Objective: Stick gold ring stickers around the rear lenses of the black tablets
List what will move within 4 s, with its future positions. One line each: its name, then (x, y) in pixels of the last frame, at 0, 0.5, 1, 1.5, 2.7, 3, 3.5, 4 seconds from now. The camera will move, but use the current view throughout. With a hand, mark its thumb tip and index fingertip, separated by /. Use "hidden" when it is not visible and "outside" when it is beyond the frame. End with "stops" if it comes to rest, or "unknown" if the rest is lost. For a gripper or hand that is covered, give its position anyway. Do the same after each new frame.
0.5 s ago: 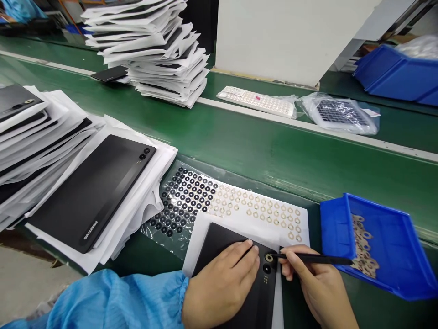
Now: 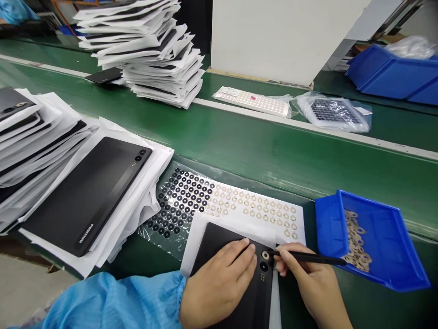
black tablet with white protective sheet: (231, 280) (233, 281) (240, 283) (240, 279) (236, 281) stops
black tweezers: (308, 257) (310, 257) (312, 260) (318, 269) (309, 258) stops
gold ring sticker: (265, 255) (267, 256) (273, 260) (272, 259) (266, 257) stops
left hand: (247, 275)/(259, 258) (245, 273)/(261, 260) (250, 265)/(270, 256) (248, 262)/(274, 258) (248, 258)/(266, 252) stops
right hand: (279, 248)/(276, 255) (281, 248)/(277, 257) (286, 253)/(278, 261) (288, 260)/(282, 262) (280, 251)/(274, 258) stops

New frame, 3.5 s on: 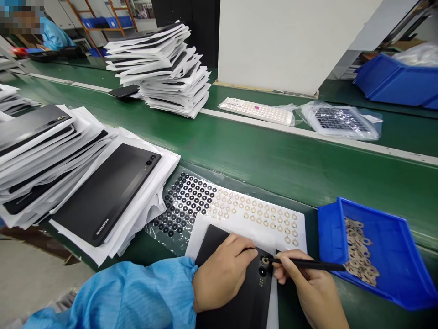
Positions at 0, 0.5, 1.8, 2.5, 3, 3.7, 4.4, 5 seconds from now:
black tweezers: (308, 264) (307, 264) (340, 278) (329, 281) (325, 277) (312, 270) (311, 271) (311, 276)
gold ring sticker: (265, 260) (264, 261) (266, 261) (268, 260) (274, 264) (265, 260) stops
left hand: (246, 259)/(263, 256) (245, 259)/(263, 256) (248, 275)/(268, 263) (250, 273)/(270, 262) (244, 267)/(268, 259) stops
right hand: (279, 254)/(274, 263) (277, 255)/(273, 264) (305, 258)/(295, 254) (297, 263)/(288, 260) (298, 263)/(286, 263) (282, 259)/(275, 258) (280, 260)/(274, 258) (281, 264)/(276, 264)

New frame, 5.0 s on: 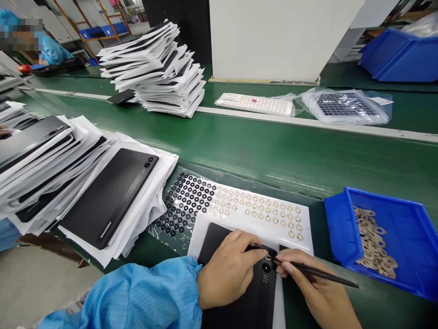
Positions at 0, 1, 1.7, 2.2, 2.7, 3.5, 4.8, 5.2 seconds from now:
black tablet with white protective sheet: (236, 278) (240, 281) (244, 283) (244, 284) (245, 285) (243, 284) stops
black tweezers: (315, 271) (313, 265) (307, 275) (311, 273) (314, 263) (314, 261) (313, 262) (309, 261)
left hand: (248, 260)/(270, 255) (247, 258)/(266, 254) (249, 262)/(266, 257) (248, 260)/(264, 259) (244, 258)/(262, 256) (245, 258)/(261, 259) stops
right hand: (284, 259)/(278, 260) (285, 259)/(279, 261) (285, 265)/(277, 260) (280, 262)/(275, 259) (287, 251)/(283, 257) (283, 253)/(282, 260) (283, 253)/(280, 261) (279, 251)/(278, 261)

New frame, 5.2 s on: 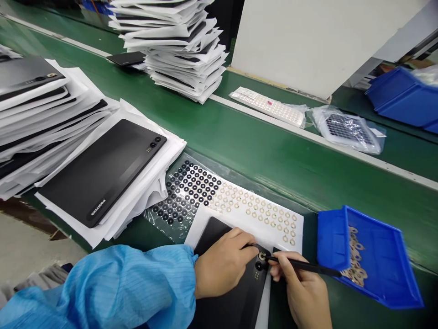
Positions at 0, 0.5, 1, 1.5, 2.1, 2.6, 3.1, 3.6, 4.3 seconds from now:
black tablet with white protective sheet: (229, 274) (227, 271) (223, 270) (219, 269) (224, 271) (227, 273) (219, 275) stops
black tweezers: (304, 266) (305, 276) (360, 299) (339, 293) (311, 284) (275, 266) (238, 249) (182, 218) (208, 218)
left hand: (243, 255)/(258, 259) (255, 270)/(265, 256) (250, 268)/(266, 257) (242, 265)/(267, 257) (242, 263)/(264, 259) (250, 268)/(261, 259) (163, 227)/(175, 220) (164, 224)/(172, 216) (160, 227)/(170, 215)
right hand: (277, 253)/(272, 261) (277, 258)/(271, 260) (314, 268)/(302, 264) (312, 270)/(294, 263) (282, 263)/(274, 259) unknown

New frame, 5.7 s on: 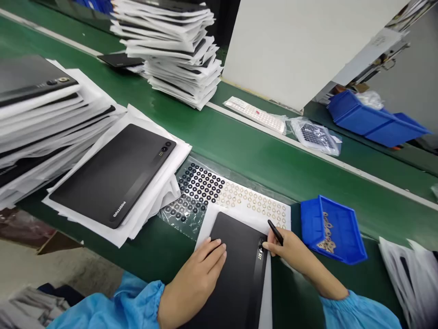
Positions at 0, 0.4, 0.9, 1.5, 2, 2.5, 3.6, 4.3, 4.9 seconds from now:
black tablet with white protective sheet: (234, 272) (228, 267) (226, 267) (224, 266) (226, 268) (224, 267) (224, 268) (224, 269) (232, 262)
black tweezers: (275, 232) (276, 261) (275, 267) stops
left hand: (215, 265)/(229, 255) (236, 254)/(240, 256) (264, 243)/(264, 243) (267, 241)/(263, 241) (266, 241)/(263, 241) (265, 239)/(262, 240) (265, 241)/(265, 241) (267, 239)/(264, 238) (280, 246)/(277, 243)
right hand: (262, 241)/(270, 245) (275, 255)/(264, 238) (283, 259)/(268, 238) (282, 260)/(266, 238) (286, 259)/(270, 240) (284, 259)/(269, 238) (286, 261)/(270, 238) (287, 259)/(272, 240) (283, 263)/(272, 238)

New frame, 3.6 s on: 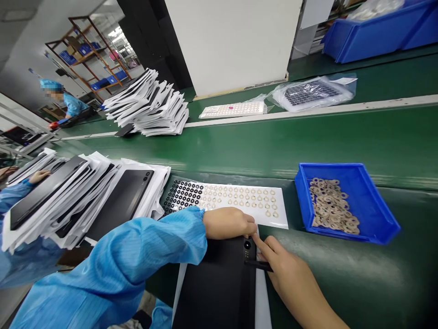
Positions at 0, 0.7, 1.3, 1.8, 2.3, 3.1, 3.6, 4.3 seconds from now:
black tablet with white protective sheet: (218, 274) (217, 274) (224, 263) stops
left hand: (247, 236)/(246, 237) (250, 233)/(248, 233) (249, 237)/(253, 235) stops

